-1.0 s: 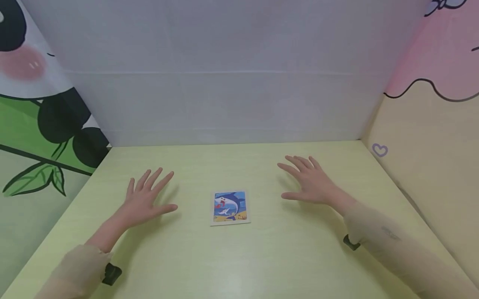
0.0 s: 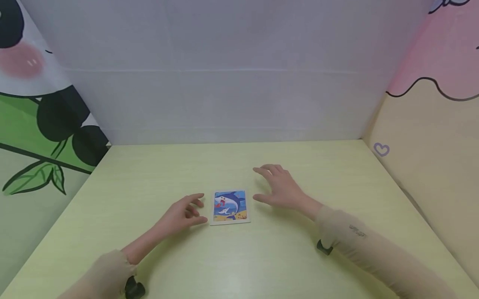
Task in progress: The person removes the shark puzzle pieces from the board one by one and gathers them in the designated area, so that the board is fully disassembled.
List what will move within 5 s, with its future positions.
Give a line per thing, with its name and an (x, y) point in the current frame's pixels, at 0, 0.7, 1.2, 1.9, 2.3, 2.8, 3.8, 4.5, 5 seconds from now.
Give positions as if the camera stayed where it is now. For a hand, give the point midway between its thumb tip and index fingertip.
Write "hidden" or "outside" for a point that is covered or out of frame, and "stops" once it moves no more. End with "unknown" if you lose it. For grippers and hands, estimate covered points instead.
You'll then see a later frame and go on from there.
left hand: (199, 206) (206, 210) stops
right hand: (247, 182) (239, 187) (234, 195) (232, 194) (231, 194) stops

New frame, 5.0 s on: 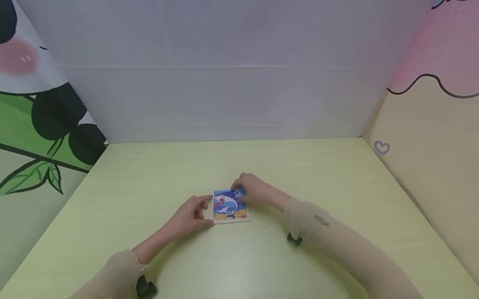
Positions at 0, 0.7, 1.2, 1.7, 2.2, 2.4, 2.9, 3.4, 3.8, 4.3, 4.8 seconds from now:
light blue corner puzzle piece: (240, 193) (240, 192) (241, 188) (267, 178) (296, 170) (302, 169) (309, 171) stops
right hand: (227, 194) (232, 193) (235, 189) (260, 177) (289, 169) (295, 167) (302, 170) (302, 171) (301, 171) (299, 168) (276, 163)

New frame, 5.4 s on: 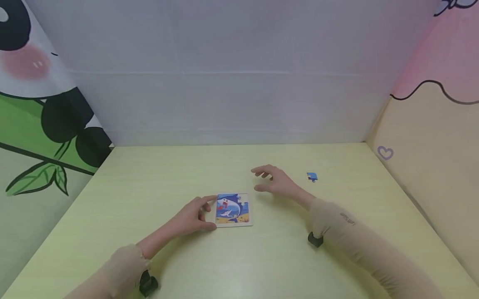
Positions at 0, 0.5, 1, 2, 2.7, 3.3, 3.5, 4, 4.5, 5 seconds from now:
dark blue shark-back puzzle piece: (233, 197) (233, 197) (233, 197) (233, 197) (233, 198) (233, 197) (233, 197) (235, 195) (246, 190) (269, 180)
right hand: (247, 179) (231, 194) (230, 198) (228, 198) (227, 198) (228, 197) (228, 197) (229, 195) (243, 190) (264, 180)

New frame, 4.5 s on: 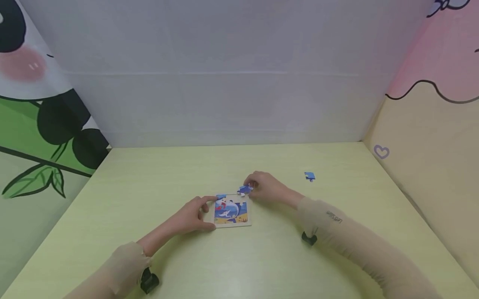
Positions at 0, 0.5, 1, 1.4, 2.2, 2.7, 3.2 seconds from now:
dark blue shark-back puzzle piece: (245, 190) (267, 180) (283, 175) (289, 174) (294, 175) stops
right hand: (241, 190) (262, 180) (279, 176) (286, 174) stops

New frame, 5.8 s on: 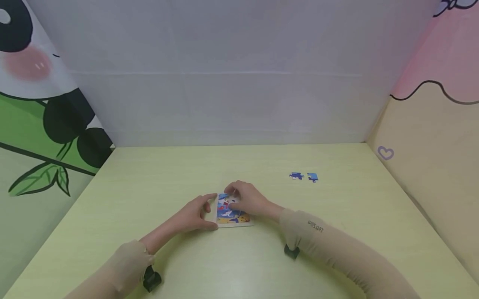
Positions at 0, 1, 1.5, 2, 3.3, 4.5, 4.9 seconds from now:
blue and white shark-nose puzzle piece: (223, 198) (226, 198) (241, 185) (259, 176) (280, 176) stops
right hand: (220, 199) (220, 197) (235, 184) (253, 175) (275, 175) stops

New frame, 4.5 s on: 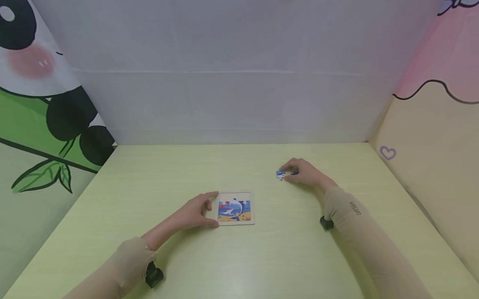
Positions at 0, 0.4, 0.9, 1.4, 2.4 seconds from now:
right hand: (276, 174) (274, 172) (252, 178) (240, 195) (237, 204)

